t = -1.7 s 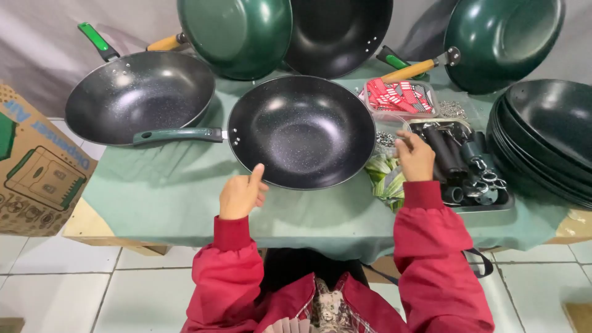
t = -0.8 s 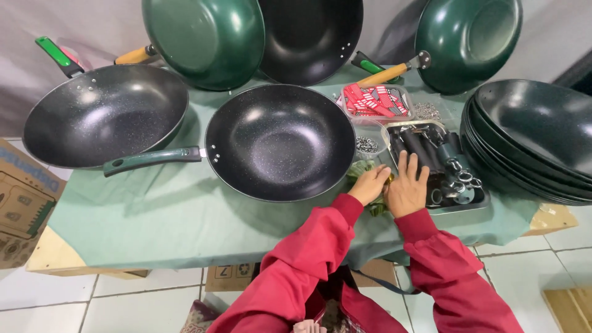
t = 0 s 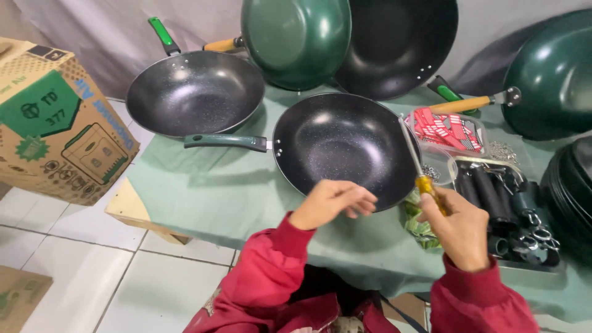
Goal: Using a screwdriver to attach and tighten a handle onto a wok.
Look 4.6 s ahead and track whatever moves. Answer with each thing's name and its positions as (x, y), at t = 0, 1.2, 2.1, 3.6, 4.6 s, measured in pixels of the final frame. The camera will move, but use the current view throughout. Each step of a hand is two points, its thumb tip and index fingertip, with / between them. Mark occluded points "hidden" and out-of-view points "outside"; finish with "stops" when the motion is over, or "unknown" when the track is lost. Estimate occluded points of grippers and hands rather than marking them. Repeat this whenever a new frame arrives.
black wok with dark green handle: (345, 152) (356, 109) (354, 98) (353, 91) (349, 86)
yellow-handled screwdriver: (421, 174) (362, 130) (331, 107) (327, 106) (326, 106)
left hand: (364, 193)/(375, 200) (299, 135)/(292, 126) (293, 132)/(289, 123) (287, 120)/(281, 110) (284, 109)/(280, 102)
right hand: (426, 199)/(425, 191) (364, 141)/(365, 138) (348, 113)/(348, 100) (346, 110)/(344, 99) (351, 115)/(348, 94)

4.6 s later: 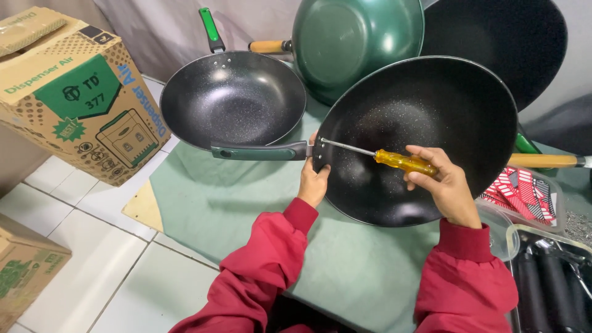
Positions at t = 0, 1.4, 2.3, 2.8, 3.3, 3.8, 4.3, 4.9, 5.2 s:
left hand: (331, 158)/(328, 146) (331, 157)/(327, 147) (328, 163)/(324, 157) (327, 163)/(325, 157) (329, 158)/(325, 141) (330, 158)/(327, 150) (331, 155)/(328, 145) (327, 161)/(324, 156) (325, 162)/(323, 157)
right hand: (409, 174)/(410, 148) (422, 164)/(424, 144) (422, 162)/(423, 143) (425, 161)/(426, 142) (429, 159)/(432, 138) (429, 157)/(430, 141) stops

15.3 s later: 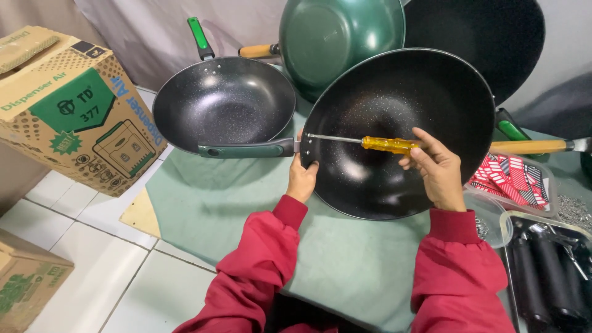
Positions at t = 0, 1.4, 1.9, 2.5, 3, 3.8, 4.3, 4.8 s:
left hand: (316, 157)/(313, 147) (317, 156)/(305, 133) (315, 156)/(311, 148) stops
right hand: (414, 151)/(417, 129) (415, 141)/(412, 128) (415, 139)/(408, 133) (413, 141)/(409, 132) (412, 143)/(410, 131) stops

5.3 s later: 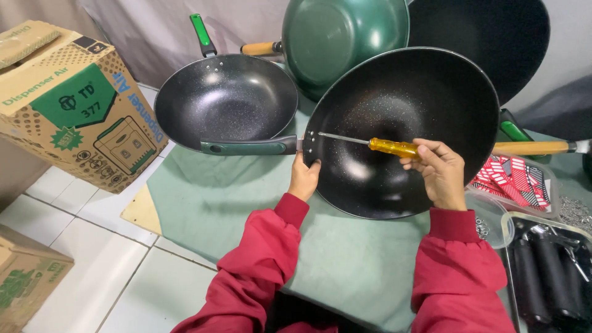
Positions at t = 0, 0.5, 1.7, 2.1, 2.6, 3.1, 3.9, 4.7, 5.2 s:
right hand: (420, 146)/(415, 139) (417, 147)/(412, 140) (410, 155)/(408, 139) (415, 152)/(410, 142) (410, 158)/(410, 142) (411, 159)/(410, 143) (414, 153)/(410, 146) (417, 156)/(420, 140) (418, 157)/(418, 143)

